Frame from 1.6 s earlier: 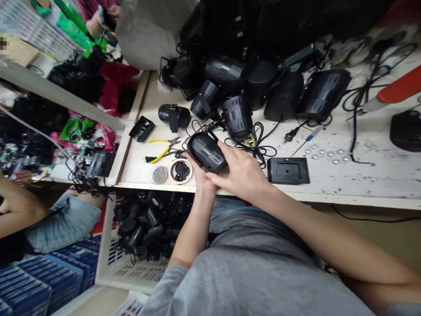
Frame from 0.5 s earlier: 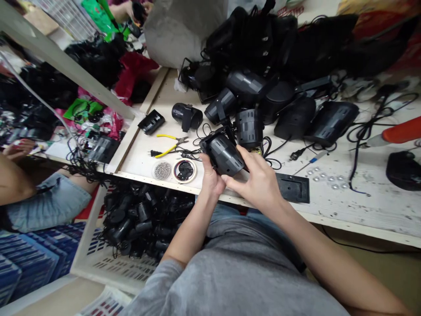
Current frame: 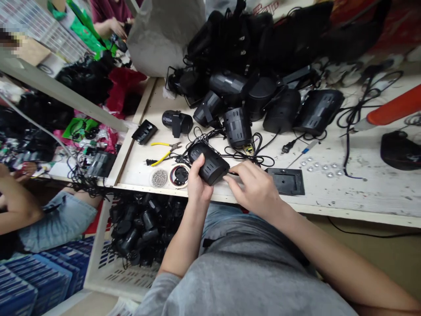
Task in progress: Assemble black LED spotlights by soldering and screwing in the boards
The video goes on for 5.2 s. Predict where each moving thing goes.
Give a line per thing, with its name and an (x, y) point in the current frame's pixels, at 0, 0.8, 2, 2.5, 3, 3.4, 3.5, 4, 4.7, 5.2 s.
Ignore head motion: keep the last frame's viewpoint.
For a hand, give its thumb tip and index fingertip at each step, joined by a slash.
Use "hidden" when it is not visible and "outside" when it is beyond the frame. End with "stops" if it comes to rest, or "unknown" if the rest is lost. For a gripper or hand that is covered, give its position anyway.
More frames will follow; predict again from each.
black spotlight with bracket and cord: (209, 163) (208, 166) hidden (224, 182) (232, 185) (235, 175) (237, 180) (245, 161) (236, 165) (228, 163)
left hand: (203, 152)/(205, 152) (208, 166)/(205, 155) unknown
right hand: (229, 174)/(229, 175) (220, 181)/(230, 163) (224, 201)/(214, 198) (242, 191)/(239, 189) (231, 153)/(222, 170) (235, 149)/(224, 159) (233, 155)/(226, 165) (224, 202)/(217, 193) (268, 137)/(251, 152) (241, 179)/(243, 190)

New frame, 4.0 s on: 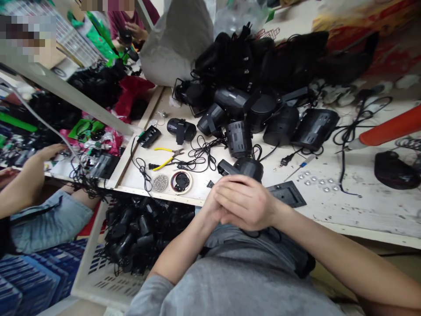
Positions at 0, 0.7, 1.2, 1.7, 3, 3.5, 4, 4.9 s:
black spotlight with bracket and cord: (245, 173) (235, 175) (229, 173) (220, 169) (61, 171) (80, 160) stops
right hand: (223, 212)/(217, 202) (267, 152)/(251, 164) (240, 189)/(242, 200) (237, 185)/(236, 198) (217, 204)/(223, 211) (216, 207)/(224, 214) (213, 204)/(221, 212) (214, 203)/(222, 214)

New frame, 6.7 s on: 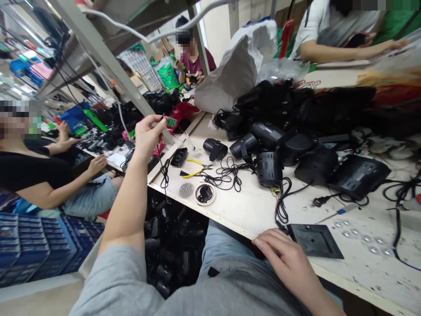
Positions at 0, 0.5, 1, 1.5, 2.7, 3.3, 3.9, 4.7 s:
green circuit board with wires: (171, 123) (182, 227) (232, 212) (264, 199) (300, 238) (304, 237) (302, 236) (298, 237)
round silver LED plate: (186, 138) (190, 248) (260, 266) (300, 217) (306, 211) (300, 210) stops
left hand: (167, 120)/(167, 120) (161, 226)/(167, 221) (206, 233)/(215, 228) (249, 183)/(235, 184) (292, 243)/(290, 244) (297, 247)/(299, 248) (294, 244)/(295, 243) (298, 244)/(288, 241)
right hand: (257, 237)/(255, 249) (197, 260)/(199, 213) (266, 265)/(261, 273) (322, 218)/(316, 222) (312, 202)/(306, 198) (309, 239)/(312, 232) (308, 239)/(305, 232) (303, 240)/(303, 232)

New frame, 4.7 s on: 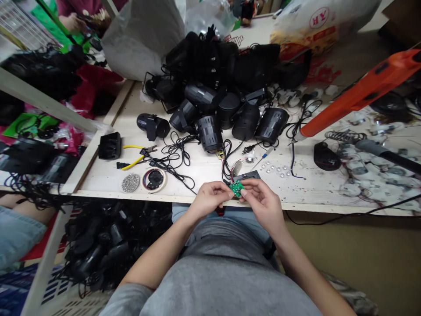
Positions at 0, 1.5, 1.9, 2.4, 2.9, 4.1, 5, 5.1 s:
soldering iron: (385, 154) (385, 154) (385, 154) (392, 178) (398, 200) (328, 236) (277, 216) (259, 202)
right hand: (239, 190)/(240, 183) (243, 190)/(239, 193) (317, 179)/(329, 184) unknown

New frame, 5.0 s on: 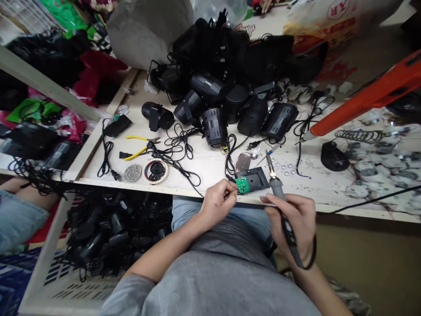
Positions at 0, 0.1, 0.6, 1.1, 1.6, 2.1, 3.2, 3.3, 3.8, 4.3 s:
soldering iron: (283, 211) (263, 197) (256, 192) (257, 193) (258, 192) (293, 218) (286, 240) (286, 239) (292, 241) (291, 238)
left hand: (236, 193)/(233, 195) (238, 192)/(234, 195) (242, 188)/(232, 191) (240, 192)/(233, 191) (244, 190)/(235, 192) (241, 192)/(233, 191) stops
right hand: (266, 203)/(264, 194) (252, 188)/(251, 185) (246, 185)/(245, 181) (247, 186)/(245, 182) (245, 187)/(245, 181) (277, 210)/(275, 198) (276, 231)/(268, 226) (275, 231)/(268, 225) (283, 232)/(273, 228) (281, 230)/(272, 224)

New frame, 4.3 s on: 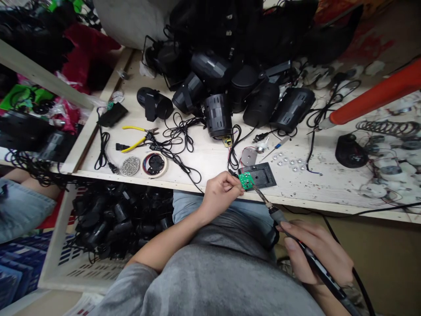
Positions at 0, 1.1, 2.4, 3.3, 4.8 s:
round silver LED plate: (249, 156) (249, 156) (257, 162) (251, 182) (243, 187)
soldering iron: (303, 248) outside outside (346, 251) (325, 249)
left hand: (242, 189)/(235, 188) (248, 186)/(235, 185) (260, 178)/(261, 182) (256, 191)/(252, 183) (259, 199)/(238, 180)
right hand: (287, 232)/(278, 226) (404, 192)/(371, 185) (405, 195)/(415, 188) (313, 225)/(307, 223) (296, 224)/(290, 221)

